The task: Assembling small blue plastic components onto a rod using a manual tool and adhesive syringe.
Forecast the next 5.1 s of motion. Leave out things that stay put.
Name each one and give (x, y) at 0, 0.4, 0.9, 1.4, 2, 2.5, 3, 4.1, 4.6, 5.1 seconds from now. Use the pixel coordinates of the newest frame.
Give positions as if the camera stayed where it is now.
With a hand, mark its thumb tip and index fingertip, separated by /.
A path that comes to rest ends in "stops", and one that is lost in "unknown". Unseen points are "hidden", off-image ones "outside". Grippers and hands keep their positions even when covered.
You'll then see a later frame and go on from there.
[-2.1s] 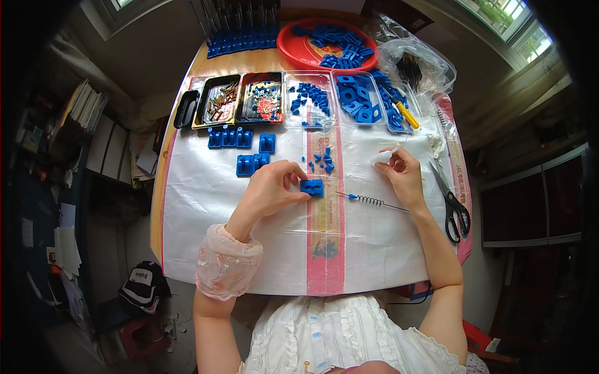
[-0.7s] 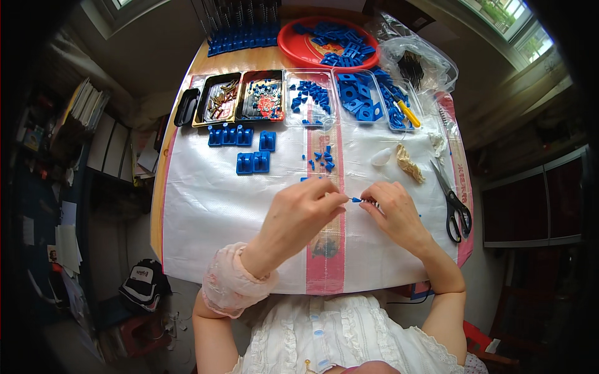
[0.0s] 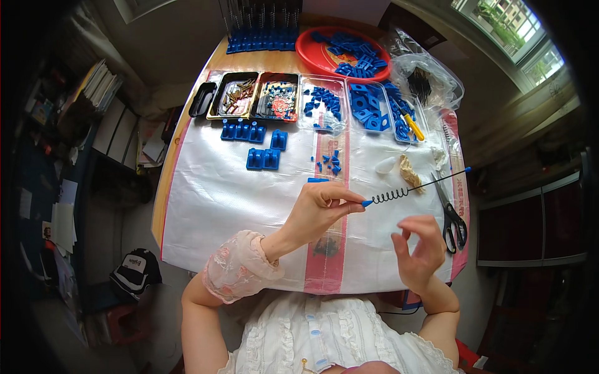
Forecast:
metal rod with spring and blue ends: (404, 192) (400, 183) (386, 158) (365, 160) (359, 162) (360, 161) (359, 162) stops
left hand: (361, 211)/(364, 202) (356, 209)/(361, 199) (317, 193)/(314, 162) (317, 198)/(316, 178) (317, 198)/(317, 179) unknown
right hand: (389, 235)/(400, 225) (365, 203)/(366, 186) (349, 177)/(349, 165) (333, 176)/(331, 166) stops

